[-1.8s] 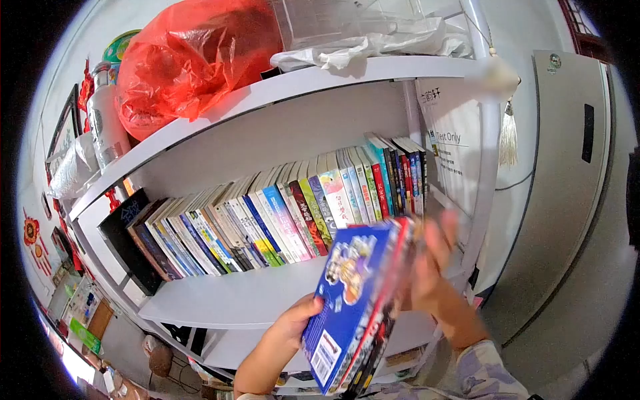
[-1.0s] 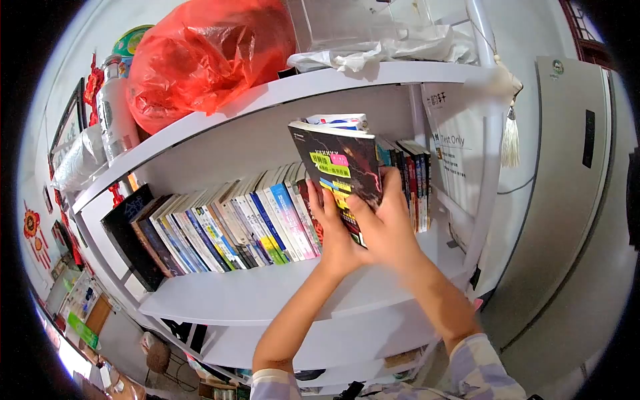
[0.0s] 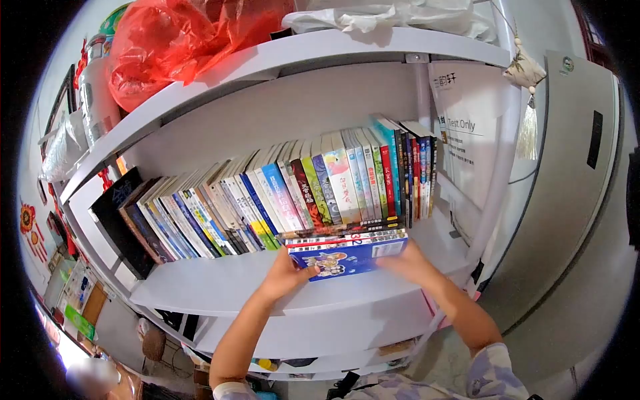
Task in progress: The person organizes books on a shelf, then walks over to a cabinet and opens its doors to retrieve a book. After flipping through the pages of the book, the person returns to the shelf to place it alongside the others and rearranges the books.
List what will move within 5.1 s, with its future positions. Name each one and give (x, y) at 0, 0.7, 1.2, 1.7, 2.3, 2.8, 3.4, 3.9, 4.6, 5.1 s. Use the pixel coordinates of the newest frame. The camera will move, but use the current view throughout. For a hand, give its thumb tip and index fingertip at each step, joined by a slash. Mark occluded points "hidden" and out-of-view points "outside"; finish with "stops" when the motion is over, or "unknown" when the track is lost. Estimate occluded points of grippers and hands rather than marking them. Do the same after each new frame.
small stack of comic books with blue and black covers: (346, 252) (396, 296) (374, 288) (367, 119) (354, 142) (339, 167) (392, 147) (394, 216) (382, 248) (366, 116)
left hand: (321, 270)/(307, 237) (286, 325)/(311, 248) (306, 302)/(295, 258) (323, 141)/(324, 137) (332, 171)/(311, 141) (304, 178)/(297, 158) (374, 193)/(341, 132) (364, 245)/(333, 200) (363, 268)/(355, 244) (321, 156)/(328, 121)
right hand: (375, 262)/(379, 235) (413, 268)/(381, 234) (414, 200)/(391, 189) (424, 103)/(406, 106) (414, 147)/(393, 144) (406, 168)/(383, 171) (349, 218)/(327, 200) (421, 221)/(433, 148) (398, 241)/(381, 199) (395, 111)/(391, 90)

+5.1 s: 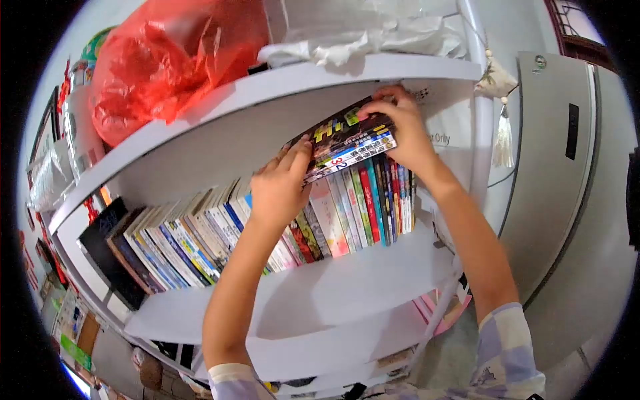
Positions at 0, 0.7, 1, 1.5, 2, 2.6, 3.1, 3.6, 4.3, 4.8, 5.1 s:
small stack of comic books with blue and black covers: (342, 140) (350, 140) (359, 135) (362, 134) (356, 135) (360, 136) (367, 142) (367, 142) hidden hidden hidden
left hand: (301, 181)/(305, 147) (313, 158)/(313, 151) (321, 155)/(324, 150) (330, 148)/(322, 152) (324, 154)/(316, 156) (327, 166)/(316, 153) unknown
right hand: (370, 133)/(365, 113) (383, 120)/(385, 111) (398, 116)/(393, 108) (393, 123)/(391, 116) (390, 106)/(388, 100) (473, 254)/(452, 260) unknown

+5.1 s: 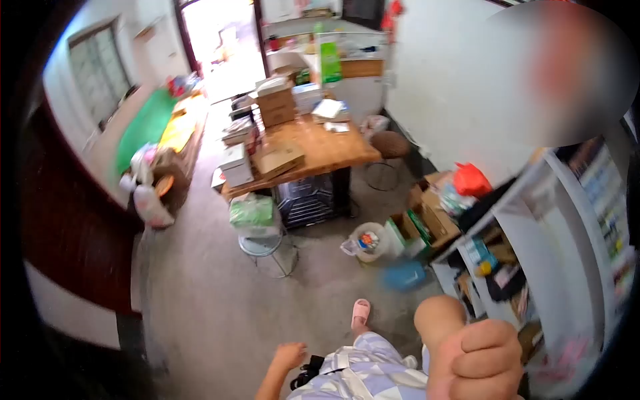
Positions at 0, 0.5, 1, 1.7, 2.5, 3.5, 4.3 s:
thin white book: (328, 108) (328, 108) (328, 108) (328, 108) (312, 138) stops
pink book with a girl on a bicycle: hidden hidden hidden hidden hidden (329, 104) (312, 114)
blue textbook: (338, 112) (338, 112) (338, 112) (338, 112) (338, 112) (331, 111) (315, 119)
book with white, yellow and green painted cover: hidden hidden hidden hidden hidden (329, 107) (314, 116)
pair of books with black-and-white photo cover on top: hidden hidden hidden hidden hidden (328, 106) (313, 115)
left hand: (306, 355)/(305, 348) (299, 278)/(299, 282) (273, 204)/(268, 213) (296, 159)/(301, 164) (307, 113)/(307, 114) (319, 113)/(311, 110) (305, 120)/(301, 116)
right hand: outside (310, 240)/(308, 241) (315, 159)/(316, 164) (329, 115)/(330, 121) (339, 121)/(340, 122) (339, 107)/(344, 100) (326, 118)/(326, 110)

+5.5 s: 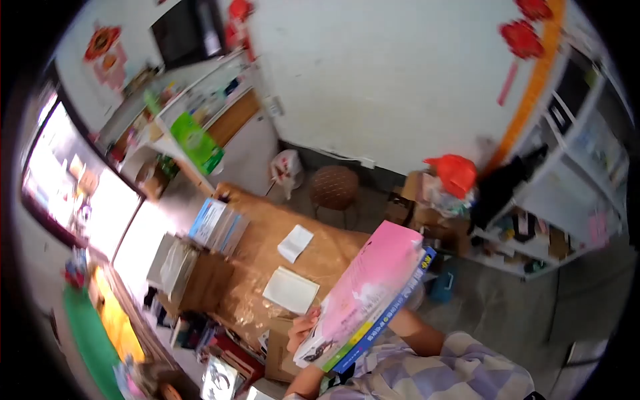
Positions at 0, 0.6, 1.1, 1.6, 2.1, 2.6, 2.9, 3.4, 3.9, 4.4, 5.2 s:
pink book with a girl on a bicycle: (360, 290) (550, 359) (558, 331) (611, 232) (625, 174) (628, 173) hidden hidden hidden (631, 176) hidden
blue textbook: (388, 313) (550, 376) (549, 353) (595, 272) (627, 198) stops
book with white, yellow and green painted cover: (365, 339) (512, 383) (536, 343) (582, 267) (615, 193) (614, 205) (611, 212) stops
pair of books with black-and-white photo cover on top: (350, 343) (504, 379) (535, 336) (579, 259) (612, 191) (609, 208) stops
left hand: (332, 329)/(316, 326) (535, 394)/(541, 374) (558, 338)/(557, 333) (607, 231)/(607, 224) (623, 179)/(621, 169) (627, 173)/(626, 165) unknown
right hand: (392, 288)/(373, 278) (545, 350)/(542, 341) (551, 355)/(548, 349) (598, 278)/(595, 271) (630, 205)/(628, 202) (627, 207)/(624, 202) unknown

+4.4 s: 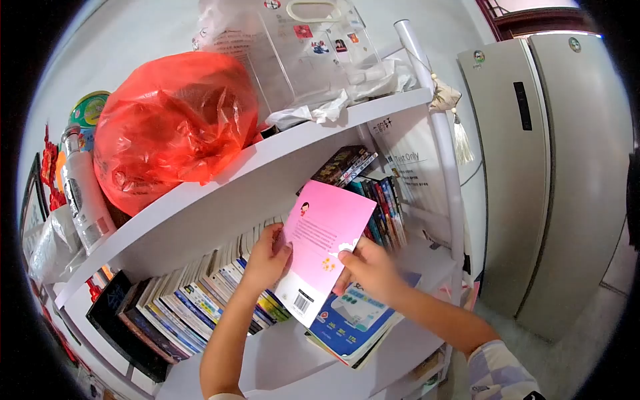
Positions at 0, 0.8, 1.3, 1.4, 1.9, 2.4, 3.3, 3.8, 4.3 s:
pink book with a girl on a bicycle: (320, 250) (346, 274) (356, 271) (355, 258) (324, 176) (335, 170) (327, 178) stops
left hand: (293, 250)/(285, 228) (290, 324)/(303, 294) (289, 330)/(289, 309) (283, 315)/(284, 299) (283, 223)/(283, 216) (313, 204)/(311, 187) (349, 352)/(369, 360) unknown
right hand: (340, 252)/(335, 248) (352, 268)/(350, 251) (372, 250)/(374, 237) (373, 239)/(375, 225) (350, 168)/(354, 147) (395, 230)/(394, 221) (520, 310)/(508, 328) (484, 330)/(471, 353) (534, 376)/outside

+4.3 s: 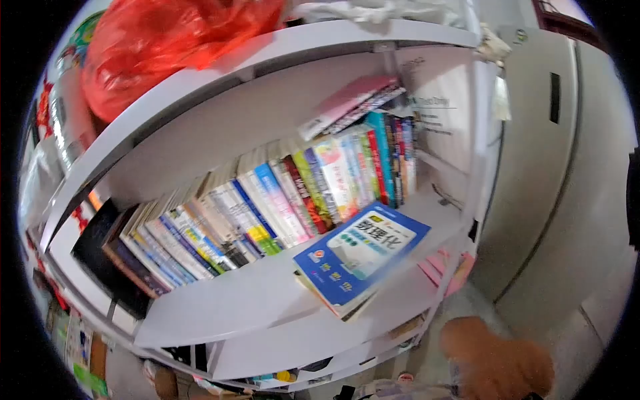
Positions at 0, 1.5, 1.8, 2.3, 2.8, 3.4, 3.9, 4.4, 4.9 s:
blue textbook: (362, 252) (347, 251) (280, 254) (112, 241) (130, 213) stops
book with white, yellow and green painted cover: (350, 306) (350, 306) (350, 306) (350, 306) (350, 306) (350, 306) (357, 260) (377, 252) (362, 270)
left hand: (286, 389)/(286, 360) (326, 243)/(325, 231) (263, 279)/(252, 261) (99, 262)/(99, 246) (110, 277)/(105, 267) (198, 394)/(202, 390) outside outside (342, 364)/(347, 353)
right hand: (560, 370)/(545, 398) (384, 288)/(378, 257) (331, 328)/(319, 287) (133, 254)/(110, 246) (148, 211)/(133, 206) (136, 216)/(148, 197) (220, 284)/(209, 271) (363, 319)/(361, 297) (361, 317)/(348, 305)

